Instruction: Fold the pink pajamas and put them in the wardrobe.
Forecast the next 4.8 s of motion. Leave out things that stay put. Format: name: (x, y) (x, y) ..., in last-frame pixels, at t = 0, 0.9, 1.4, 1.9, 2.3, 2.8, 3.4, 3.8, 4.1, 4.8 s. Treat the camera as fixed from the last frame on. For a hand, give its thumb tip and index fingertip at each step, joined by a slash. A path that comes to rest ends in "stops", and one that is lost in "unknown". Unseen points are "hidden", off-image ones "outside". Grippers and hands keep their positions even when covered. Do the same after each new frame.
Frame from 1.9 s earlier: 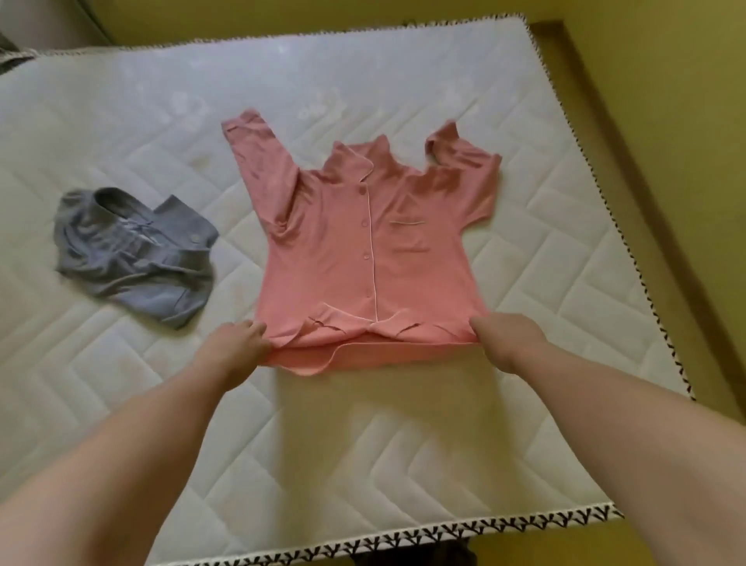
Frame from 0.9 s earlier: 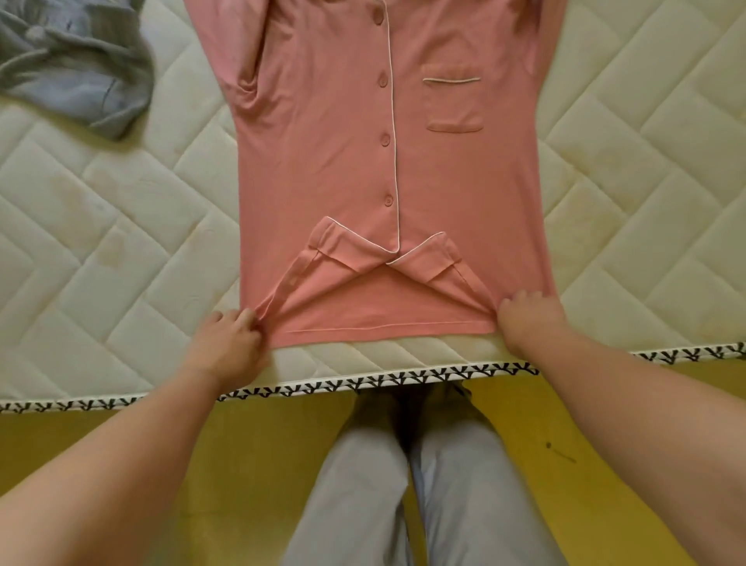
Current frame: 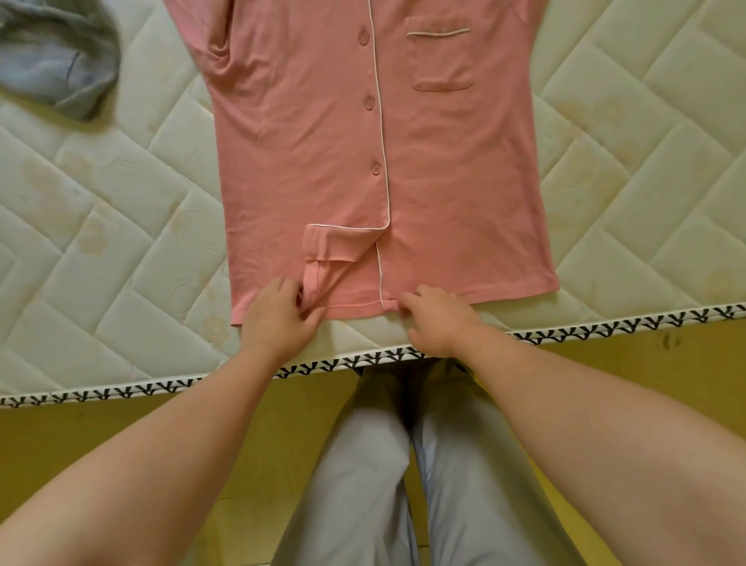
pink pajama shirt: (375, 123) (380, 119) (381, 108) (385, 112) (398, 97) (428, 81) (471, 36) (462, 62) (445, 84) (479, 50)
left hand: (320, 310)/(302, 301) (358, 320)/(360, 318) (398, 245)/(395, 240) (471, 98)/(470, 21) (489, 75)/outside (490, 69)/outside (536, 29)/outside (533, 45)/outside (530, 53)/outside (533, 52)/outside
right hand: (414, 326)/(403, 312) (406, 264)/(403, 294) (432, 235)/(439, 261) (544, 77)/(543, 91) outside outside outside outside outside/(728, 15) outside

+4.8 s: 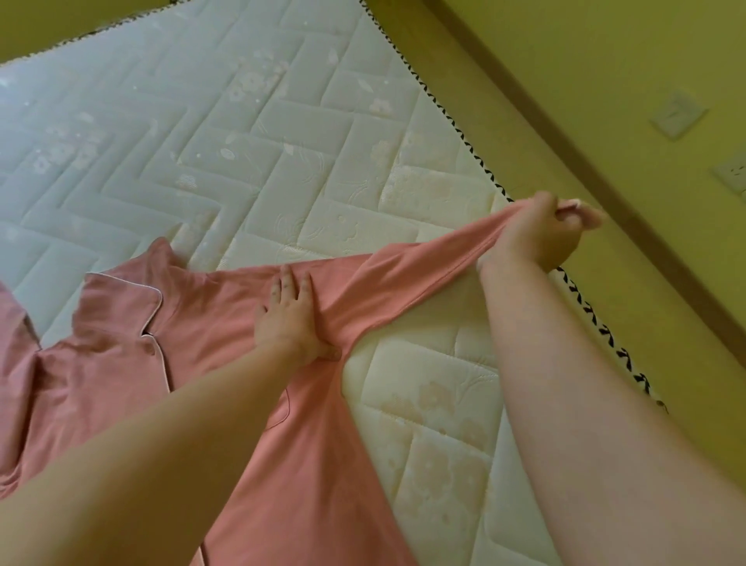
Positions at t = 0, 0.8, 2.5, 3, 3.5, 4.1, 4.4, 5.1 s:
pink pajama shirt: (245, 432) (189, 477) (250, 453) (215, 475) (198, 493) (199, 489) (197, 485) (124, 529)
left hand: (342, 354)/(301, 267) (105, 409)/(107, 407) (298, 248)/(293, 257) (117, 400)/(75, 406) (31, 444)/(40, 408) outside outside outside
right hand: (547, 200)/(540, 200) (184, 453)/(170, 428) (342, 346)/(340, 344) (345, 342)/(336, 338) (293, 343)/(309, 352) (84, 510)/(84, 488) (55, 546)/(66, 501) (40, 537)/(82, 485)

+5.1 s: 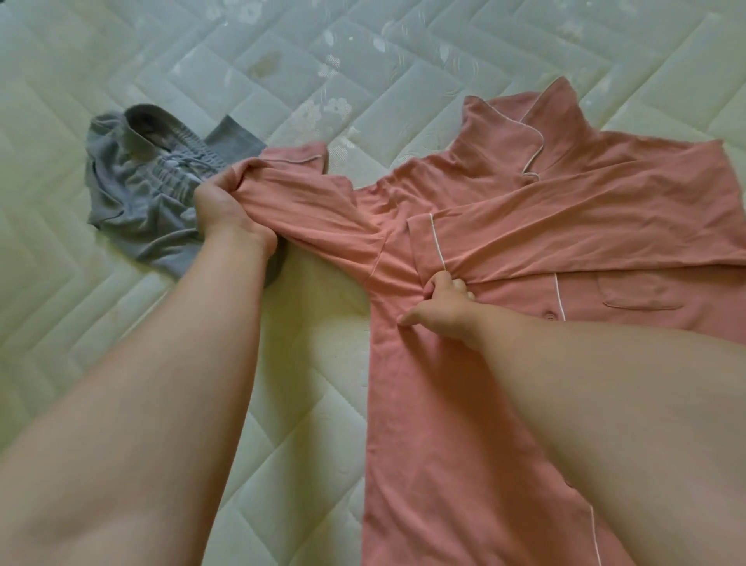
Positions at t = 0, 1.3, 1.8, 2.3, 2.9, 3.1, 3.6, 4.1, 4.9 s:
pink pajama shirt: (536, 338) (548, 347) (556, 343) (560, 341) (556, 335) (552, 333) (541, 334) (550, 340) (599, 483)
left hand: (261, 167)/(258, 162) (368, 282)/(370, 271) (401, 267)/(415, 211) (401, 270)/(416, 211) (403, 246)/(392, 216) (396, 229)/(384, 205) (431, 223)/(417, 176) (430, 219)/(424, 212) (449, 502)/(438, 513)
right hand: (396, 319)/(424, 293) (563, 197)/(569, 195) (696, 222)/(705, 214) (738, 183)/outside (723, 191)/(742, 172) (707, 205)/(737, 184) (690, 204)/(677, 120) (690, 212)/(685, 200) outside

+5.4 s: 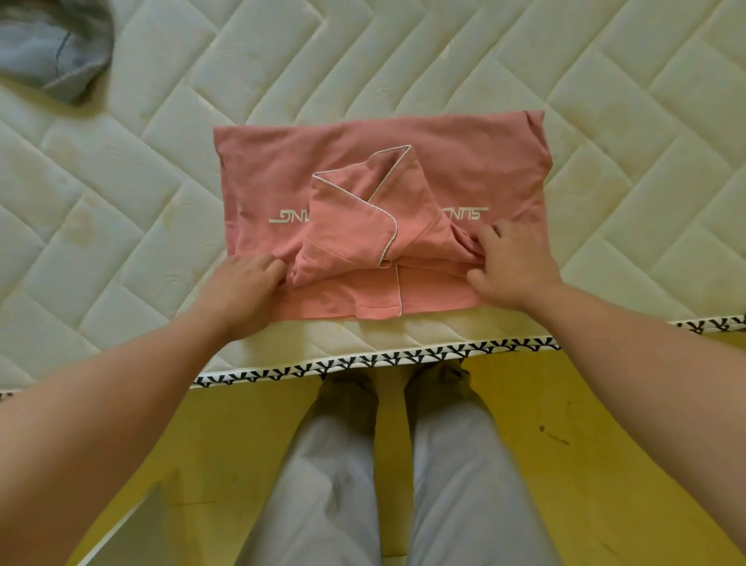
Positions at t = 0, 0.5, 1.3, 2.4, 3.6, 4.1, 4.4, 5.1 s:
pink pajama shirt: (382, 218) (386, 219) (386, 216) (392, 165) (389, 193) (388, 201) stops
left hand: (264, 295)/(271, 283) (249, 137)/(225, 164) (287, 239)/(273, 244) (253, 44)/(271, 45) (325, 238)/(336, 226) (324, 252)/(324, 250) (280, 133)/(283, 95) (246, 98)/(260, 97)
right hand: (474, 273)/(476, 243) (523, 121)/(525, 144) (499, 193)/(518, 213) (524, 20)/(523, 34) (448, 234)/(432, 218) (445, 261)/(438, 249) (497, 131)/(487, 101) (525, 77)/(539, 87)

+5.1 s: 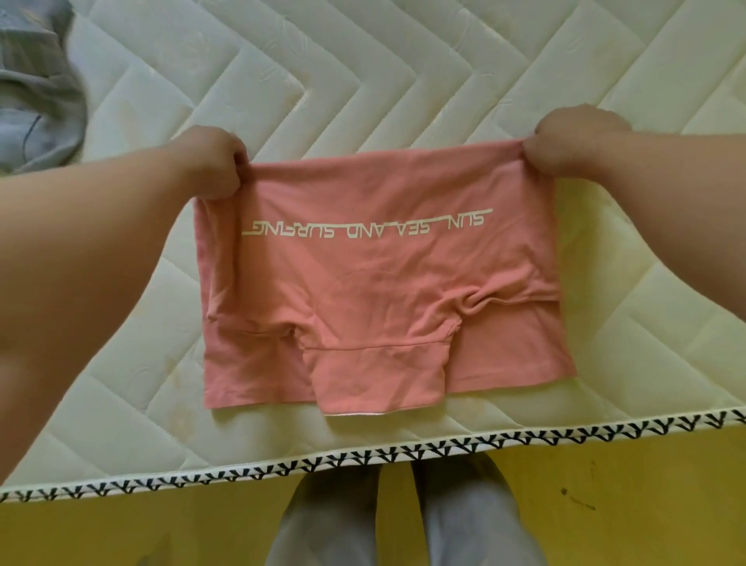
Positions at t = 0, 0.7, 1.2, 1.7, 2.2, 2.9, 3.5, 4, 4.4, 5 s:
pink pajama shirt: (382, 274) (384, 275) (376, 286) (378, 324) (376, 324) (352, 182) (366, 263) (374, 263) (406, 254) (320, 277)
left hand: (224, 175)/(240, 171) (236, 196)/(240, 180) (174, 272)/(176, 272) (208, 390)/(217, 376) (301, 295)/(279, 261) (124, 220)/(138, 199) (252, 342)/(244, 326) (390, 232)/(360, 197) (384, 233)/(361, 224) (254, 268)/(287, 274)
right hand: (530, 143)/(546, 150) (508, 185)/(504, 165) (567, 261)/(561, 251) (532, 372)/(521, 344) (446, 278)/(460, 249) (571, 181)/(563, 176) (505, 302)/(504, 286) (508, 222)/(515, 239) (540, 202)/(541, 237) (207, 285)/(244, 294)

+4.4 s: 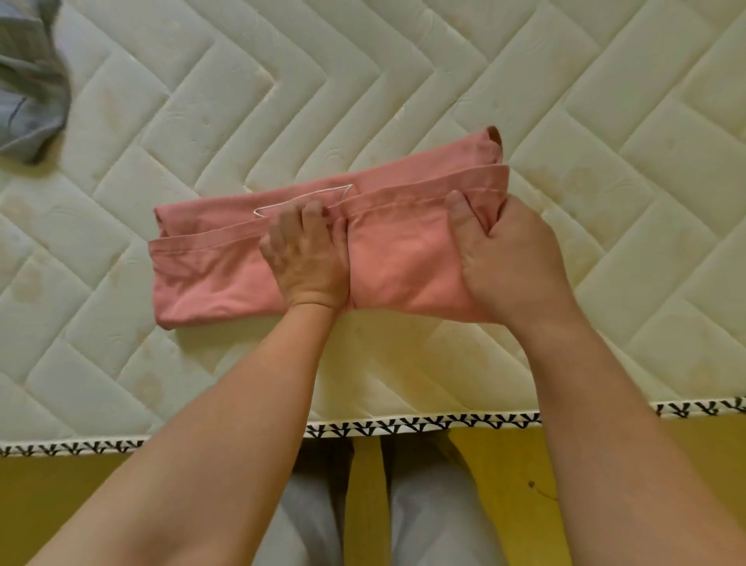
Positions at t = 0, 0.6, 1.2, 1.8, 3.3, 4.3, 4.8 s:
pink pajama shirt: (347, 239) (260, 256) (252, 267) (281, 266) hidden hidden hidden
left hand: (335, 220)/(316, 212) (205, 246)/(233, 253) (213, 285)/(186, 286) (240, 267)/(234, 263) unknown
right hand: (454, 193)/(459, 226) (148, 256)/(188, 267) (277, 247)/(307, 220) (321, 245)/(343, 221) unknown

